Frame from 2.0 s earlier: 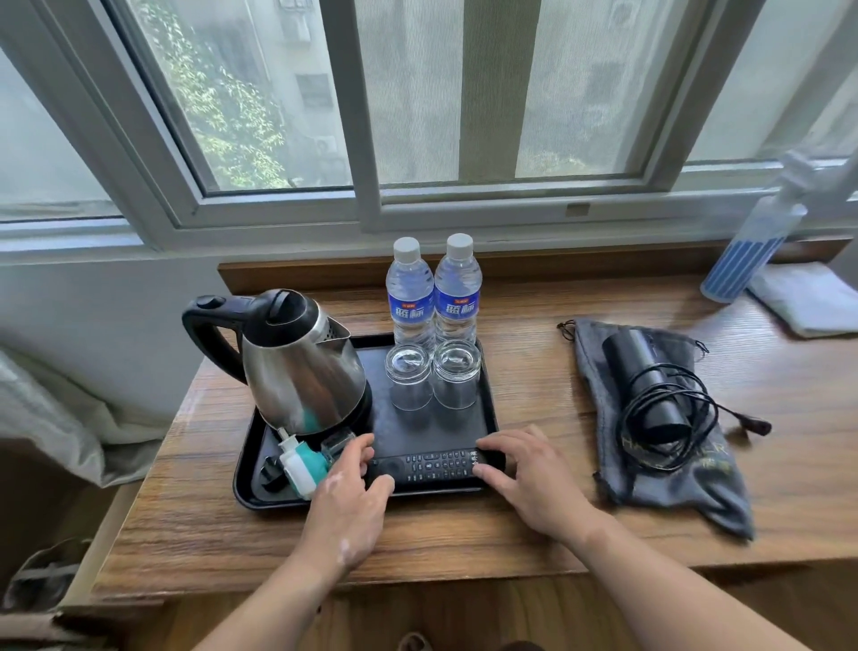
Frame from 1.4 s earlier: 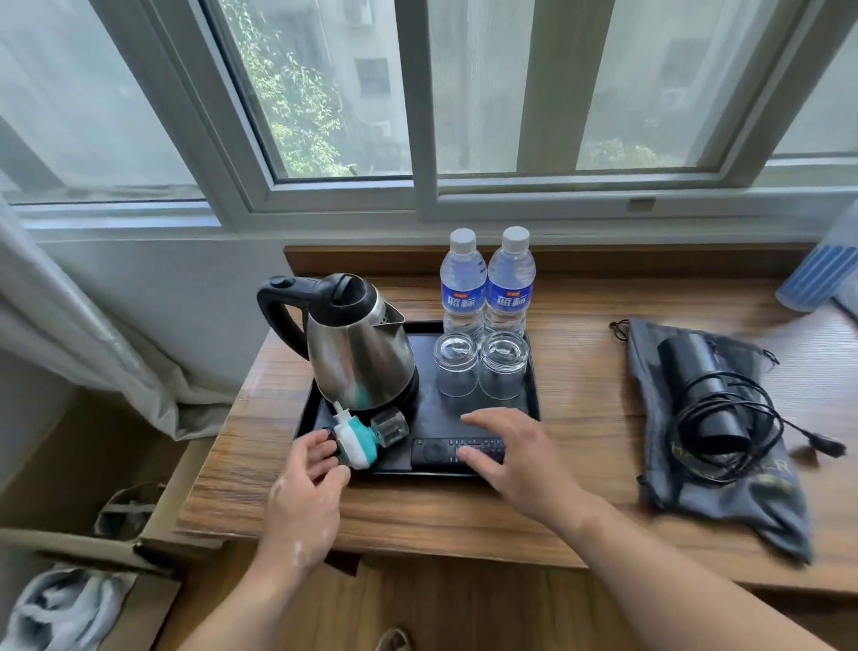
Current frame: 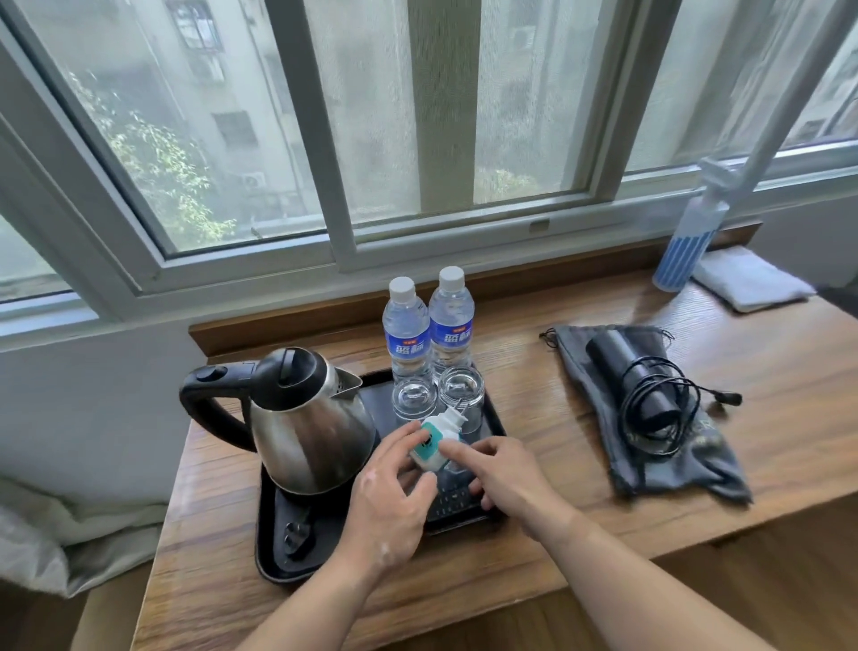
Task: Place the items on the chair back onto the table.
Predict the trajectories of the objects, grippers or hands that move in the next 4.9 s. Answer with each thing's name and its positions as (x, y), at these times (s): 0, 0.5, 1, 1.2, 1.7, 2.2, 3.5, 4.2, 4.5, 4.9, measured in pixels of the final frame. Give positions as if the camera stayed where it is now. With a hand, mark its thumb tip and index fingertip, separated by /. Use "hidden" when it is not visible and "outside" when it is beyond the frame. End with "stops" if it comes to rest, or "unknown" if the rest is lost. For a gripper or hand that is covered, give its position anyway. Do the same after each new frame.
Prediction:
white and teal plug-in mosquito repeller: (436, 440) (445, 435) (459, 434) (459, 437) (450, 428) stops
left hand: (428, 476)/(429, 432) (433, 449)/(427, 427) (441, 461)/(432, 434) (447, 461)/(440, 434) (437, 451)/(430, 430) (437, 454)/(429, 430) (307, 502)/(260, 439) (314, 495)/(257, 418) (319, 500)/(256, 421) (318, 499)/(255, 427)
right hand: (438, 441)/(460, 461) (455, 431)/(468, 454) (469, 445)/(488, 399) (469, 452)/(487, 407) (470, 443)/(483, 411) (478, 444)/(486, 406) (339, 503)/(360, 419) (344, 501)/(370, 419) (338, 507)/(372, 416) (341, 509)/(371, 420)

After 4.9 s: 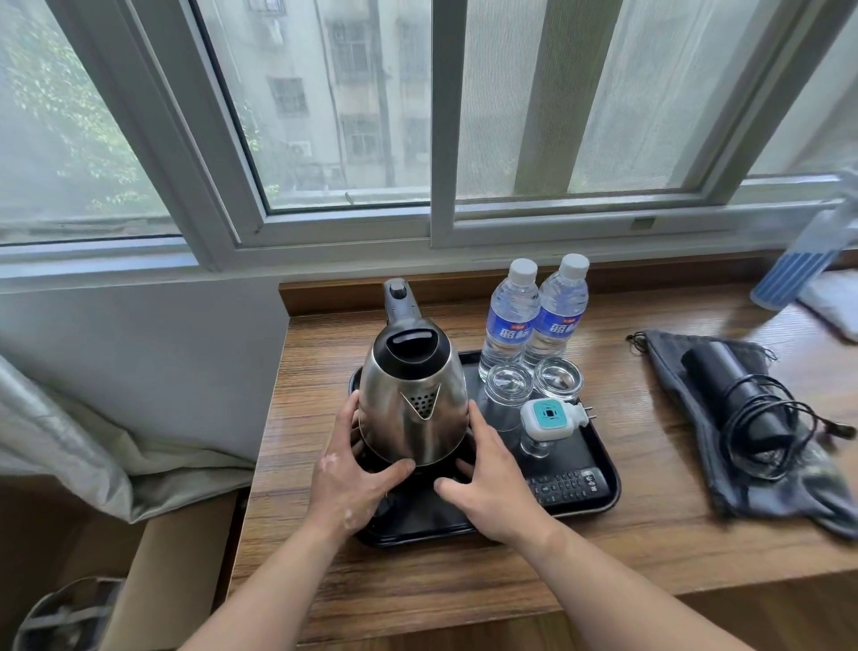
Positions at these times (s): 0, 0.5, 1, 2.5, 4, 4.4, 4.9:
black remote control: (560, 489) (560, 489) (560, 489) (454, 439) (427, 407) stops
white and teal plug-in mosquito repeller: (550, 420) (550, 420) (550, 420) (463, 378) (436, 350) stops
steel electric kettle: (412, 397) (414, 399) (414, 399) (339, 351) (323, 328) stops
black tray with bottles and glasses: (480, 447) (480, 447) (487, 446) (406, 399) (384, 372) (385, 373) (379, 376)
left hand: (415, 470)/(364, 390) (416, 477)/(357, 391) (442, 546)/(358, 445) (342, 486)/(290, 391) (320, 446)/(275, 370) (322, 448)/(278, 372) (327, 425)/(262, 370)
right hand: (438, 483)/(467, 400) (447, 484)/(476, 396) (589, 517)/(604, 417) (487, 469)/(507, 385) (455, 430)/(479, 361) (455, 430)/(480, 361) (480, 432)/(509, 360)

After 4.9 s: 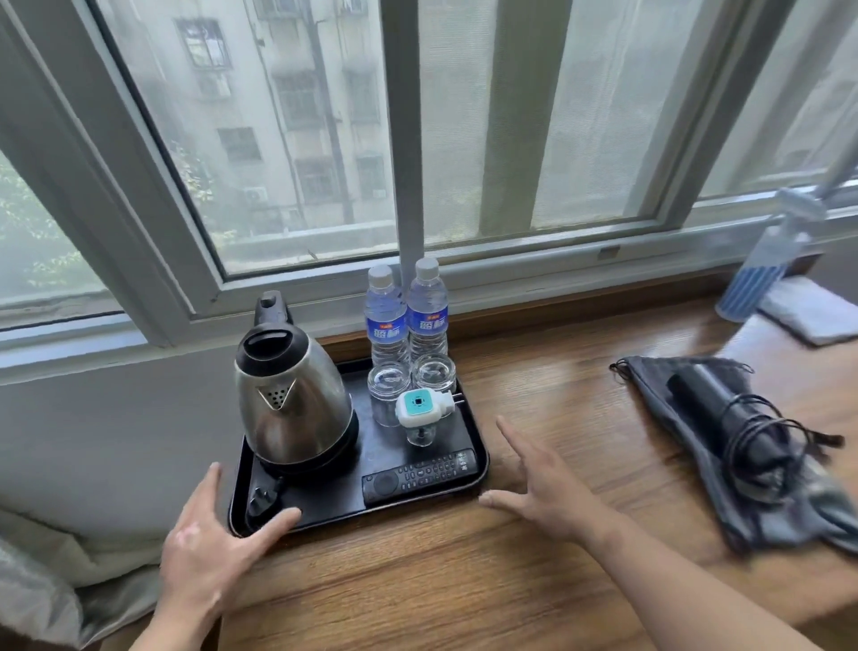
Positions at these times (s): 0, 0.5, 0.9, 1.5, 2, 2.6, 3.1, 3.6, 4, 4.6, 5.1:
black hair dryer with coiled cord: (735, 424) (735, 424) (735, 424) (724, 415) (655, 407) (573, 441) (604, 431) (633, 425) stops
grey drawstring hair dryer bag: (735, 456) (735, 456) (735, 456) (735, 456) (735, 456) (735, 456) (719, 442) (742, 438) (779, 429) (811, 434) (804, 436)
left hand: (308, 520)/(226, 460) (645, 477)/(551, 406) (835, 441)/(699, 390) (798, 424)/(689, 392) (693, 419)/(610, 383) (617, 445)/(527, 417) (635, 432)/(548, 386) (742, 420)/(672, 374) (735, 434)/(673, 391) (762, 461)/(726, 417) (657, 415)/(608, 388)
right hand: (478, 497)/(497, 410) (713, 460)/(711, 391) (824, 446)/(788, 395) (811, 445)/(784, 406) (726, 401)/(705, 359) (622, 422)/(593, 388) (676, 453)/(686, 430) (797, 494)/(739, 465) (828, 488)/(765, 455) (724, 406)/(744, 416) (734, 402)/(743, 412)

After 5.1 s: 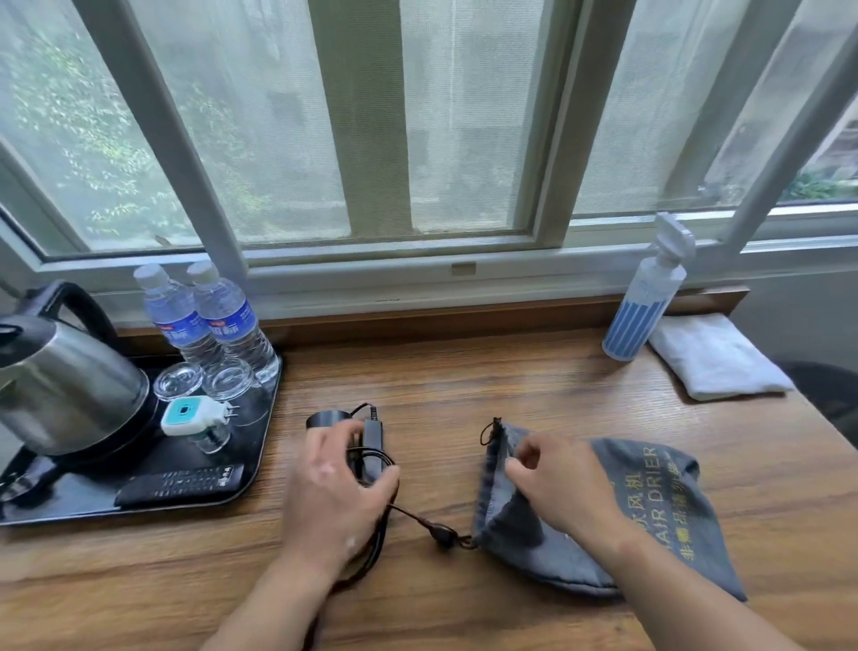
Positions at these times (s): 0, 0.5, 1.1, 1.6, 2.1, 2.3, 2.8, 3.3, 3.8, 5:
black hair dryer with coiled cord: (349, 463) (346, 477) (352, 454) (406, 495) (411, 513) (416, 517) (441, 528) (435, 528) (435, 524) (446, 525)
grey drawstring hair dryer bag: (601, 510) (571, 510) (573, 515) (577, 511) (591, 513) (592, 515) (601, 514) (596, 507) (594, 507) (572, 503)
left hand: (399, 466)/(365, 426) (377, 476)/(319, 454) (374, 450)/(350, 435) (425, 497)/(383, 429) (427, 532)/(405, 435) (428, 542)/(412, 440) (444, 562)/(459, 467) (439, 551)/(444, 472) (415, 557)/(427, 484) (444, 536)/(432, 499)
right hand: (516, 461)/(522, 474) (481, 475)/(499, 488) (480, 479)/(488, 487) (497, 460)/(498, 475) (517, 448)/(511, 465) (509, 449)/(506, 466) (494, 458)/(494, 463) (487, 470)/(488, 472) (493, 477)/(487, 472) (487, 516)/(486, 512)

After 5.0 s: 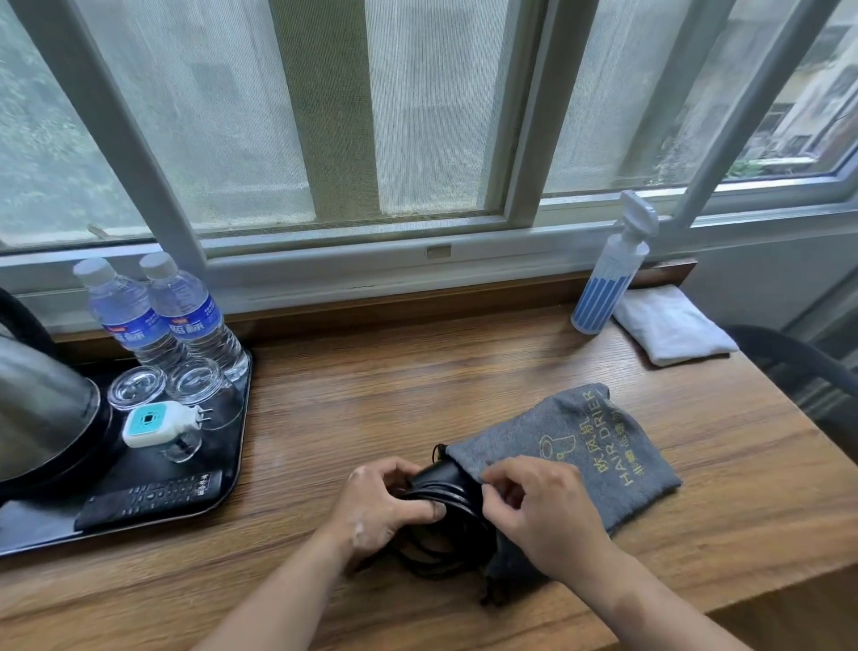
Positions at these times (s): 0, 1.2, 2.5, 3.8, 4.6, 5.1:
black hair dryer with coiled cord: (445, 507) (445, 496) (428, 481) hidden hidden hidden
grey drawstring hair dryer bag: (563, 472) (548, 462) (543, 466) (540, 470) (533, 465) (531, 467)
left hand: (443, 518)/(425, 484) (470, 547)/(432, 446) (408, 491)/(415, 470) (410, 441)/(409, 447) (369, 395)/(378, 386) (421, 440)/(425, 431)
right hand: (485, 493)/(483, 490) (465, 465)/(466, 460) (442, 476)/(445, 457) (433, 600)/(471, 584) (489, 641)/(494, 610) (449, 605)/(474, 613)

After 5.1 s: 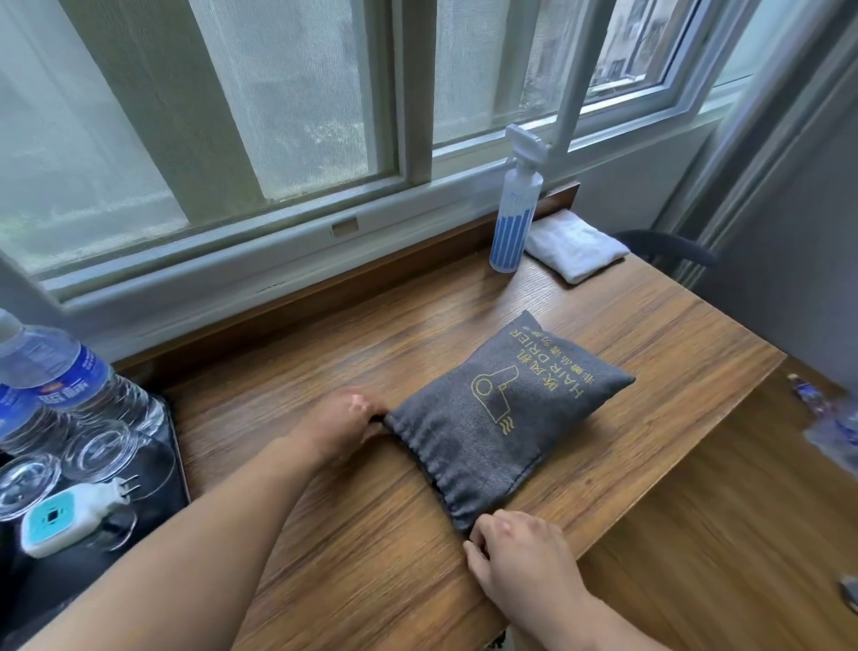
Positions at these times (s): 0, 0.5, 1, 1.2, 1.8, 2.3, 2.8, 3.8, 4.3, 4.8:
grey drawstring hair dryer bag: (499, 409) (499, 403) (490, 401) (493, 403) (492, 402) (489, 401) (499, 399) (471, 406) (453, 419) (329, 466)
left hand: (387, 422)/(387, 413) (323, 406)/(331, 400) (281, 406)/(285, 401) (290, 422)/(299, 412) (361, 441)/(361, 437) (360, 434)/(377, 411) (455, 442)/(434, 358) (439, 446)/(406, 447) (485, 442)/(391, 410) (364, 508)/(267, 457)
right hand: (464, 563)/(488, 559) (518, 533)/(540, 545) (529, 520)/(548, 533) (519, 523)/(540, 532) (480, 509)/(491, 516) (501, 493)/(516, 483) (528, 412)/(574, 367) (491, 342)/(480, 327) (496, 415)/(443, 372) (386, 491)/(330, 412)

